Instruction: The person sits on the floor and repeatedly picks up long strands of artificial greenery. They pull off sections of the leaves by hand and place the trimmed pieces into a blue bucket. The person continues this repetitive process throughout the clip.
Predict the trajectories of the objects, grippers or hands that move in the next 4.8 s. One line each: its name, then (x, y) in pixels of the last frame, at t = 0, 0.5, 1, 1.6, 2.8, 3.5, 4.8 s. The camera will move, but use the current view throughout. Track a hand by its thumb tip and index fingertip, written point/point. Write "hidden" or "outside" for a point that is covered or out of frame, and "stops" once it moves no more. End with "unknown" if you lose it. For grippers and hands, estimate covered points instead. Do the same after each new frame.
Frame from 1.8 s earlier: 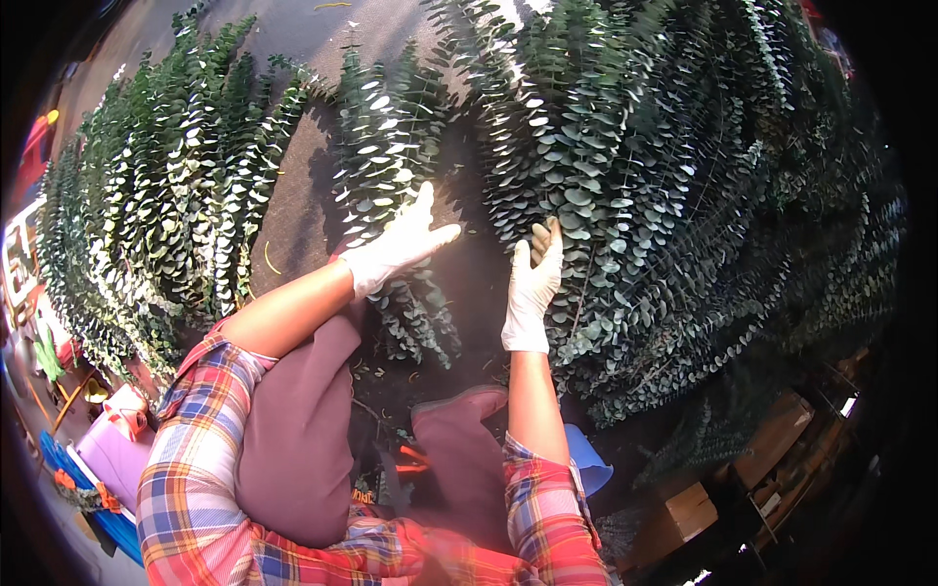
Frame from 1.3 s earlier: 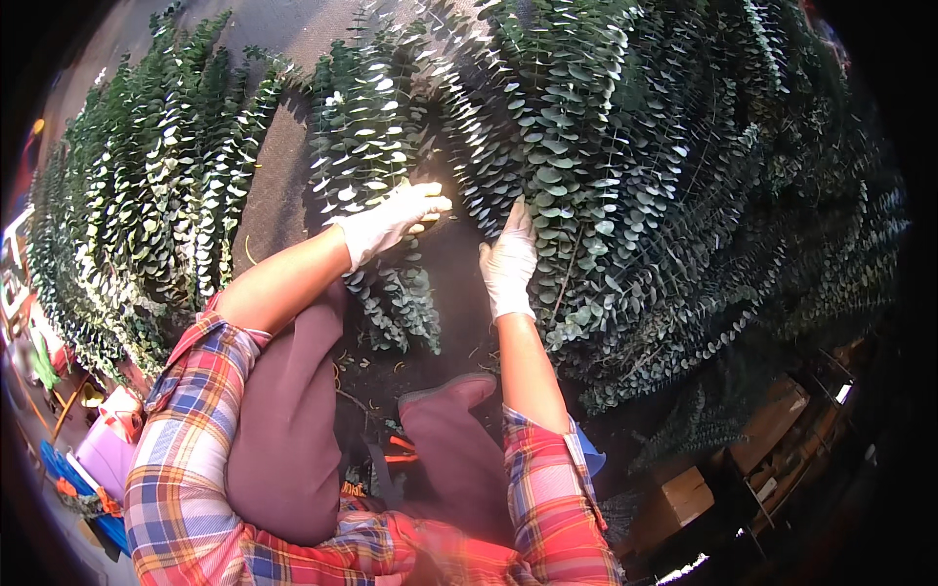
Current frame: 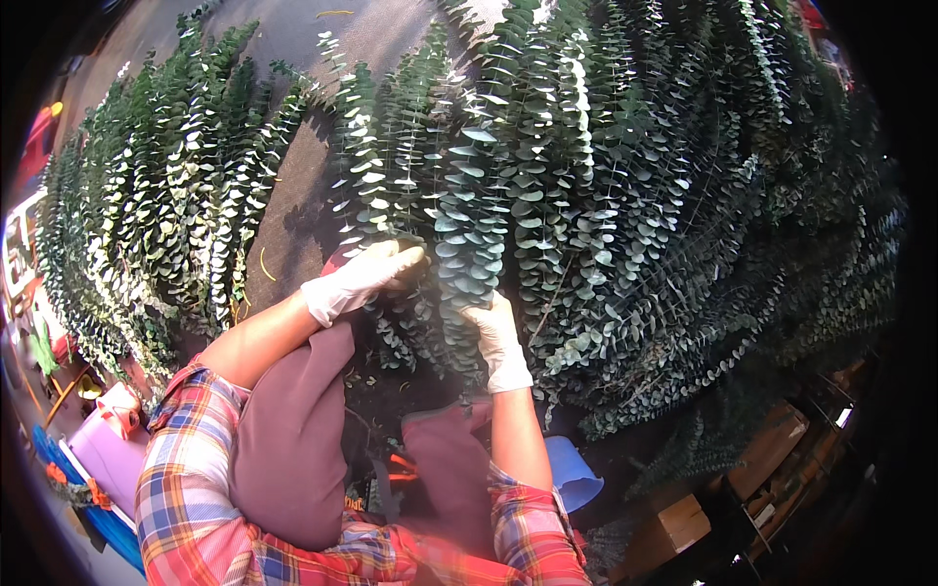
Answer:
small bunch of eucalyptus stems: (387, 176) (387, 176) (387, 176) (387, 176) (387, 176) (387, 176) (387, 210)
long eucalyptus stem: (469, 220) (405, 209) (360, 205) (400, 204) hidden hidden hidden
left hand: (428, 257)/(429, 248) (386, 233)/(399, 231) (355, 212)/(376, 202) (398, 202)/(418, 196) (420, 249)/(450, 223) (619, 396)/(659, 364) (384, 204)/(392, 204)
right hand: (456, 307)/(457, 285) (425, 289)/(425, 265) (463, 254)/(502, 228) (508, 212)/(541, 180) (557, 441)/(558, 417) (356, 498)/(352, 498) (359, 267)/(407, 216)

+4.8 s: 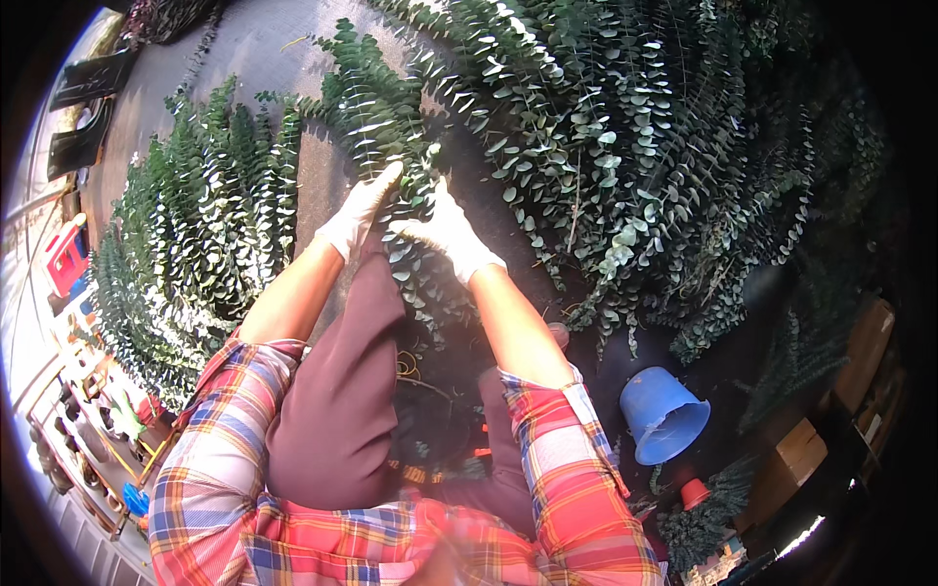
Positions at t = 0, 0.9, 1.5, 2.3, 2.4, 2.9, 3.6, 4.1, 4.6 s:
small bunch of eucalyptus stems: (399, 168) (711, 367) (640, 495) hidden hidden hidden hidden hidden hidden
curved eucalyptus stem: hidden hidden hidden hidden hidden hidden hidden (437, 306) (493, 291)
left hand: (396, 166)/(407, 168) (599, 365)/(631, 289) (503, 260)/(510, 215) (427, 181)/(434, 180) (427, 177)/(432, 178) (428, 181)/(434, 181) (433, 189)/(426, 218) (470, 195)/(484, 180) (481, 267)/(491, 258)
right hand: (394, 232)/(429, 178) (667, 481)/(695, 472) (646, 519)/(663, 507) (540, 159)/(579, 122) (525, 169)/(551, 132) (528, 173)/(531, 154) (516, 150)/(524, 135) (548, 332)/(543, 311) (557, 334)/(565, 310)

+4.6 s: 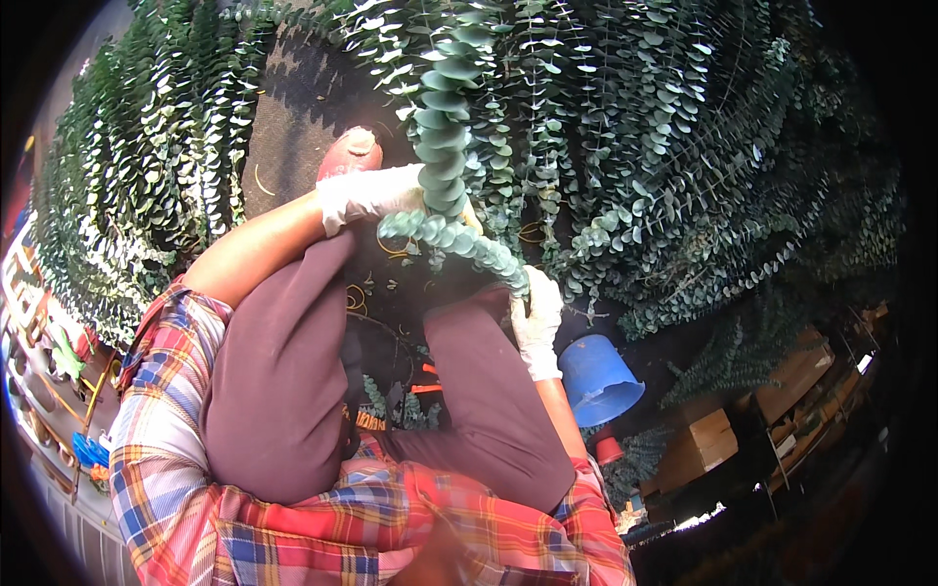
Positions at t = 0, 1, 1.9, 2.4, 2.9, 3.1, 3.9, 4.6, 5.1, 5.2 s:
large bunch of eucalyptus stems: (469, 117) (469, 117) (425, 110) (416, 130) (412, 125) (411, 125) (418, 117) (445, 103) (386, 74) (390, 73)
curved eucalyptus stem: (462, 242) (681, 179) (696, 172) stops
long eucalyptus stem: hidden hidden hidden (537, 98) (448, 71) (562, 84) (607, 99) (599, 70) (386, 67) (393, 73)
left hand: (457, 219)/(469, 210) (383, 136)/(401, 131) (379, 152)/(394, 122) (376, 134)/(393, 115) (375, 149)/(397, 119) (361, 148)/(376, 125) (345, 123)/(352, 123) (348, 109)/(364, 106) (394, 124)/(396, 111) (393, 121)/(398, 107)
right hand: (516, 292)/(529, 269) (569, 234)/(569, 220) (491, 162)/(487, 145) (511, 170)/(496, 163) (479, 169)/(492, 147) (524, 167)/(528, 152) (600, 162)/(595, 167) (546, 135)/(559, 113) (405, 150)/(409, 130) (411, 151)/(411, 133)

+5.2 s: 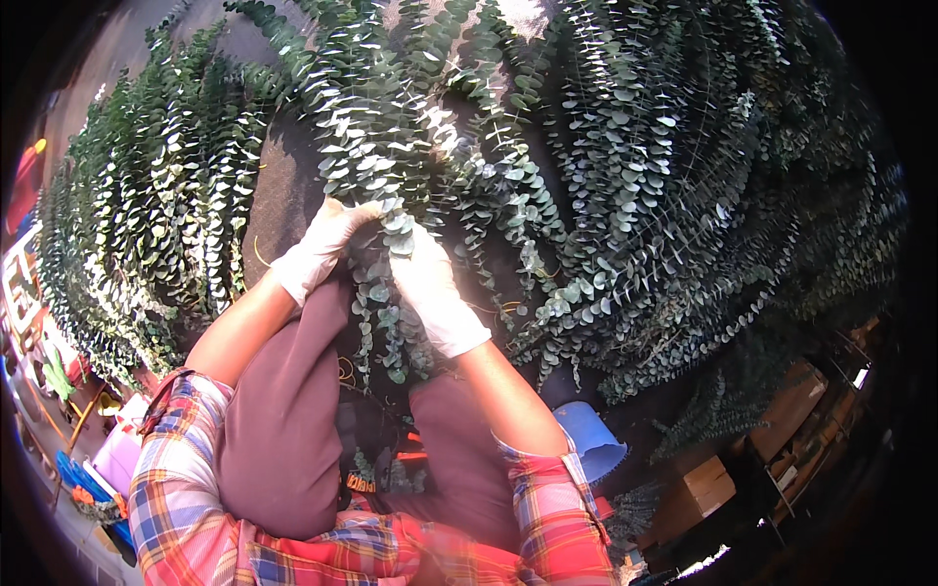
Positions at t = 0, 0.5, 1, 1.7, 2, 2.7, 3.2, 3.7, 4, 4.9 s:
large bunch of eucalyptus stems: (378, 161) (425, 185) (410, 180) (440, 201) (440, 201) (425, 228) (396, 181) (392, 192) (394, 178) (420, 165)
long eucalyptus stem: (381, 161) (558, 162) (432, 190) (568, 179) (530, 183) (487, 229) (515, 190) (507, 173) (499, 169) (486, 140)
left hand: (380, 208)/(385, 193) (379, 205)/(380, 199) (346, 194)/(343, 179) (383, 203)/(374, 144) (403, 231)/(397, 181) (394, 187)/(397, 163) (350, 193)/(323, 150) (347, 208)/(343, 171) (381, 211)/(355, 160) (388, 222)/(393, 196)
right hand: (396, 237)/(397, 219) (530, 227)/(531, 224) (435, 255)/(438, 248) (544, 215)/(538, 207) (508, 224)/(507, 217) (479, 269)/(463, 265) (464, 241)/(443, 235) (478, 229)/(458, 226) (474, 228)/(457, 225) (487, 211)/(487, 195)

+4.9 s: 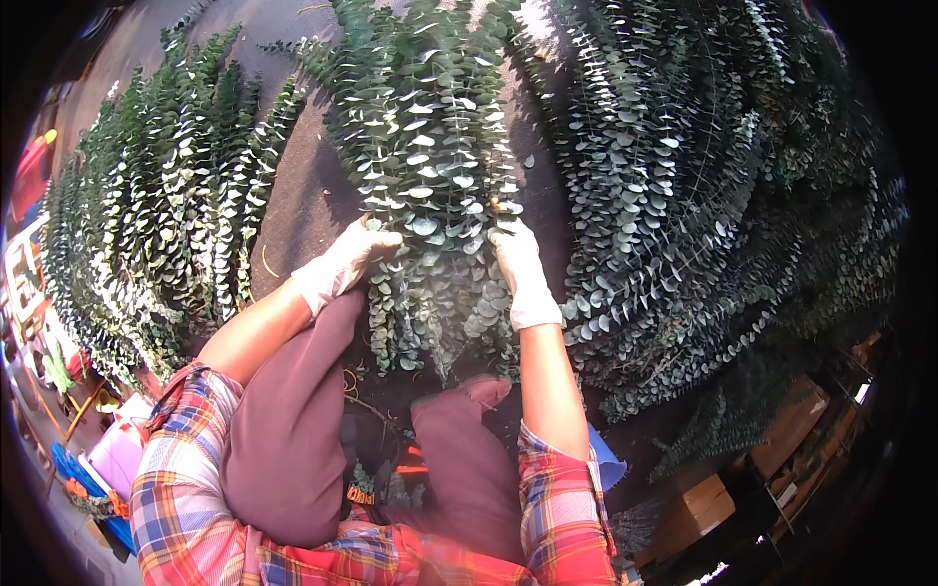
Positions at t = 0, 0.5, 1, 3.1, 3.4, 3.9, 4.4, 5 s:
large bunch of eucalyptus stems: (437, 183) (444, 208) stops
long eucalyptus stem: (501, 161) (562, 198) (550, 185) (762, 347) (756, 442) (747, 497) (749, 410) (731, 355)
pair of eucalyptus stems: hidden hidden hidden (762, 358) hidden outside (129, 482) (42, 368)
left hand: (401, 238)/(407, 212) (381, 229)/(367, 175) (358, 230)/(354, 201) (639, 408)/(647, 381) unknown
right hand: (499, 231)/(500, 216) (512, 249)/(488, 247) (507, 238)/(492, 230) (608, 402)/(617, 378) (620, 451)/(632, 432) (622, 475)/(638, 457) (627, 417)/(643, 398) (609, 395)/(633, 369)

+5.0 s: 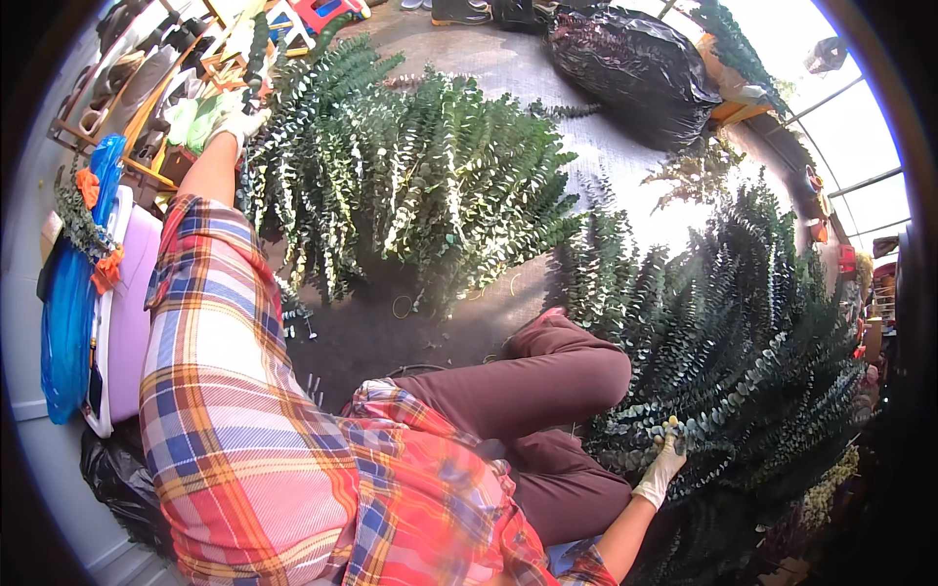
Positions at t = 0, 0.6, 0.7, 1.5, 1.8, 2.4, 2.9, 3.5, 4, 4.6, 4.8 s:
long eucalyptus stem: (725, 398) (724, 350) (719, 353) (669, 351) (695, 433) (571, 540) (531, 525) hidden hidden hidden hidden
left hand: (271, 112)/(249, 101) (589, 271)/(594, 266) (595, 285)/(600, 281) (593, 336)/(590, 332) (574, 323)/(575, 326) (562, 289)/(558, 291) (579, 275)/(571, 276) (568, 268)/(559, 261) (580, 294)/(550, 281) (591, 303)/(592, 304) (570, 298)/(573, 304)
right hand: (668, 421)/(677, 415) (670, 381)/(668, 376) (668, 383)/(666, 377) (638, 376)/(624, 368) (659, 439)/(647, 431) (547, 574)/(544, 579) (493, 552)/(501, 564) outside (611, 395)/(632, 395) (582, 343)/(586, 346) (586, 344)/(589, 346)

